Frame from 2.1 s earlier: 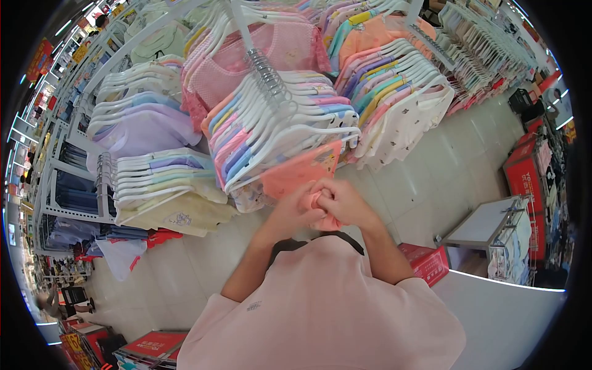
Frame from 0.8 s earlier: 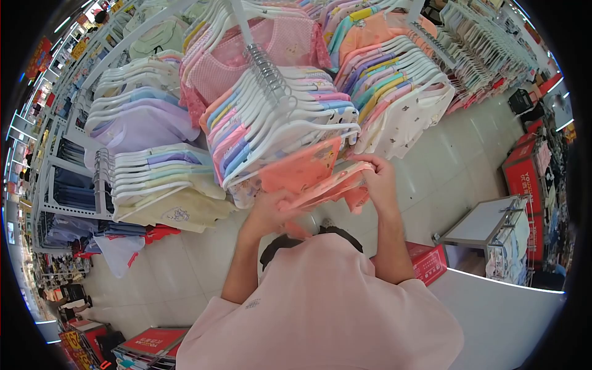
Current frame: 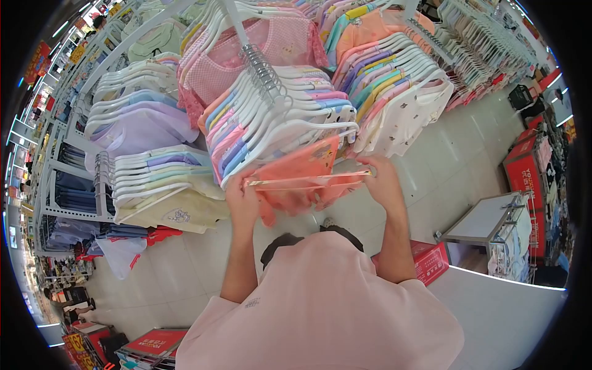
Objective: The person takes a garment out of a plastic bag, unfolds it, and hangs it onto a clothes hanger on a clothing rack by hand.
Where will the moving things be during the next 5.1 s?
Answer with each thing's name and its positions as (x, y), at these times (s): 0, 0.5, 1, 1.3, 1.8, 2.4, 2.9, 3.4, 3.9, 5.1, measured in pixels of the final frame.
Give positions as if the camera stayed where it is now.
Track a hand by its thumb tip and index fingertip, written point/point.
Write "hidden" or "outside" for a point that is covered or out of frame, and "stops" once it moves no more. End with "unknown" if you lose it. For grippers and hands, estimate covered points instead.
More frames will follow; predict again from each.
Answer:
peach printed child's shirt: (307, 187) (307, 192) (310, 195) (319, 192) (330, 198) (275, 195) (252, 224) (271, 198) (283, 183) (300, 178)
left hand: (247, 184)/(252, 172) (243, 188)/(249, 177) (246, 185)/(252, 179) (283, 202)/(282, 198) (335, 201)/(332, 196) (259, 192)/(256, 163) (178, 210)/(197, 177) (177, 196)/(196, 172) (203, 175)/(214, 158) (233, 173)/(236, 160)
right hand: (369, 171)/(363, 157) (362, 176)/(356, 175) (359, 180)/(355, 180) (372, 157)/(365, 156) (319, 186)/(313, 178) (317, 212)/(306, 206) (307, 207)/(300, 205) (357, 168)/(348, 167) (376, 165)/(367, 160) (380, 159)/(378, 158)

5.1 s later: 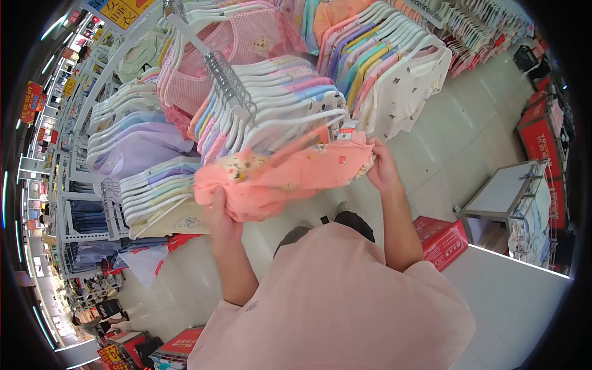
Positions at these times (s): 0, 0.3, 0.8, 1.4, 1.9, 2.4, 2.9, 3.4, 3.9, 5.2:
peach printed child's shirt: (282, 180) (294, 180) (300, 197) (301, 200) (303, 198) (297, 194) (299, 195) (296, 190) (297, 190) (303, 177)
left hand: (212, 187)/(216, 172) (255, 181)/(252, 171) (299, 182)/(299, 177) (300, 184)/(303, 174) (298, 185)/(300, 180) (285, 173)/(285, 169) (284, 171)/(285, 165) (272, 172)/(274, 165) (272, 173)/(273, 164) (260, 180)/(260, 172)
right hand: (372, 146)/(369, 145) (366, 157)/(366, 163) (316, 182)/(337, 185) (313, 170)/(310, 167) (327, 156)/(323, 152) (315, 168)/(312, 162) (323, 159)/(312, 163) (334, 153)/(322, 149) (343, 149)/(326, 143) (361, 141)/(354, 141)

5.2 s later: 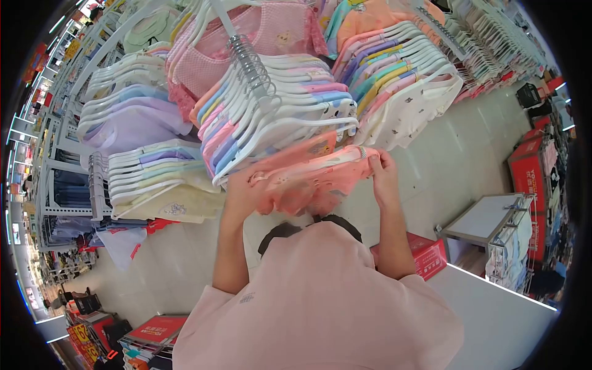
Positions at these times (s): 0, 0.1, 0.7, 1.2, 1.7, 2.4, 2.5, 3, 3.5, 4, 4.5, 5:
peach printed child's shirt: (310, 180) (308, 180) (281, 192) (251, 203) (241, 207) (268, 210) (271, 213) (275, 217) (286, 213) (281, 217) (302, 228) (288, 192)
white hanger with peach shorts: (282, 125) (282, 125) (282, 125) (279, 129) (297, 146) (296, 164) (287, 168) (300, 165) (282, 150) (296, 159) (319, 167) (346, 192)
left hand: (266, 177)/(266, 169) (261, 178)/(259, 171) (218, 180)/(222, 176) (221, 193)/(221, 184) (211, 192)/(208, 189) (251, 172)/(255, 174) (254, 170)/(257, 171) (266, 191)/(262, 181) (242, 187)/(238, 180) (261, 197)/(255, 182) (283, 200)/(276, 197) (309, 222)/(305, 212)
right hand: (372, 154)/(364, 152) (366, 155)/(360, 155) (340, 203)/(339, 200) (335, 134)/(331, 122) (362, 150)/(360, 143) (374, 182)/(372, 171) (366, 182)/(362, 171) (374, 175)/(367, 160) (334, 210)/(323, 184) (307, 192)/(304, 173) (336, 177)/(331, 155) (307, 190)/(298, 181)

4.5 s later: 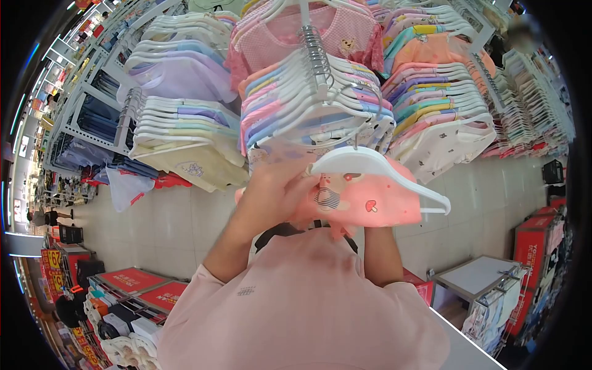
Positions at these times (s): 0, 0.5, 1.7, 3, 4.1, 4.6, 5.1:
peach printed child's shirt: (319, 215) (315, 180) (315, 203) (318, 201) (323, 194) (325, 193) (332, 185)
white hanger with peach shorts: (356, 159) (372, 189) (327, 160) (328, 165) (323, 161) (323, 162) (316, 164)
left hand: (315, 178)/(310, 173) (331, 206)/(330, 196) (300, 186)/(301, 180) (299, 186)/(304, 176) (290, 177)/(291, 171) (295, 175)/(294, 170) (281, 171)/(283, 164)
right hand: (362, 180)/(362, 160) (330, 186)/(323, 176) (352, 168)/(352, 156) (351, 188)/(355, 178) (371, 180)/(369, 179) (364, 179)/(364, 180) (396, 167)/(391, 154)

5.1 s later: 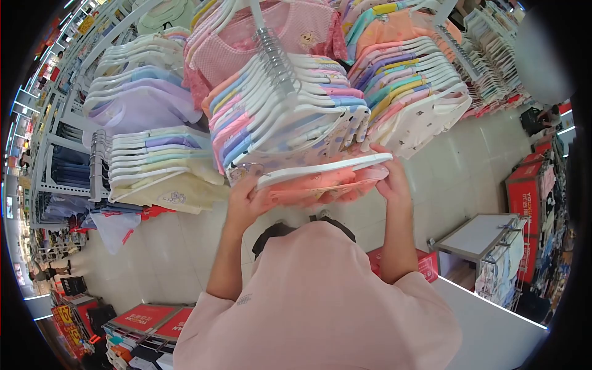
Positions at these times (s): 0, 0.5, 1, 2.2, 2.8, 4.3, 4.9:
peach printed child's shirt: (319, 190) (317, 190) (313, 183) (295, 168) (289, 174) (299, 171) (299, 172)
white hanger with peach shorts: (298, 172) (298, 179) (292, 168) (306, 129) (306, 129) (299, 123) (299, 123)
left hand: (264, 187)/(264, 180) (268, 196)/(268, 185) (267, 185)/(266, 173) (242, 172)/(237, 166) (213, 189)/(213, 184) (263, 194)/(262, 187) (255, 191)/(258, 186)
right hand: (379, 157)/(371, 145) (386, 150)/(381, 142) (388, 154)/(386, 138) (364, 140)/(364, 130) (376, 139)/(374, 138) (356, 161)/(352, 145) (354, 164)/(354, 160)

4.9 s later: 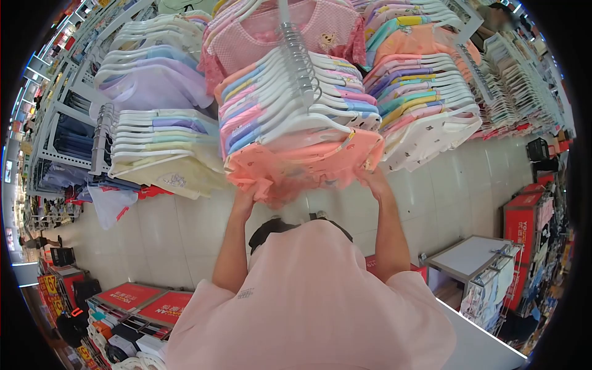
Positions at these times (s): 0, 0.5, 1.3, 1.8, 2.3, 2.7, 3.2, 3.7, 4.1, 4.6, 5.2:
left hand: (257, 183)/(260, 179) (259, 201)/(255, 201) (294, 164)/(293, 159) (320, 161)/(319, 159) (297, 166)/(296, 162) (313, 182)/(314, 180) (292, 180)/(295, 174) (294, 170)/(297, 170) (286, 174)/(285, 172) (287, 186)/(285, 180) (281, 185)/(281, 184)
right hand: (358, 169)/(358, 165) (347, 167)/(346, 166) (365, 142)/(363, 136) (370, 141)/(369, 131) (373, 143)/(374, 135) (366, 156)/(363, 152) (331, 166)/(327, 163) (337, 161)/(339, 161) (324, 168)/(324, 157) (331, 175)/(329, 165) (331, 187)/(330, 178)

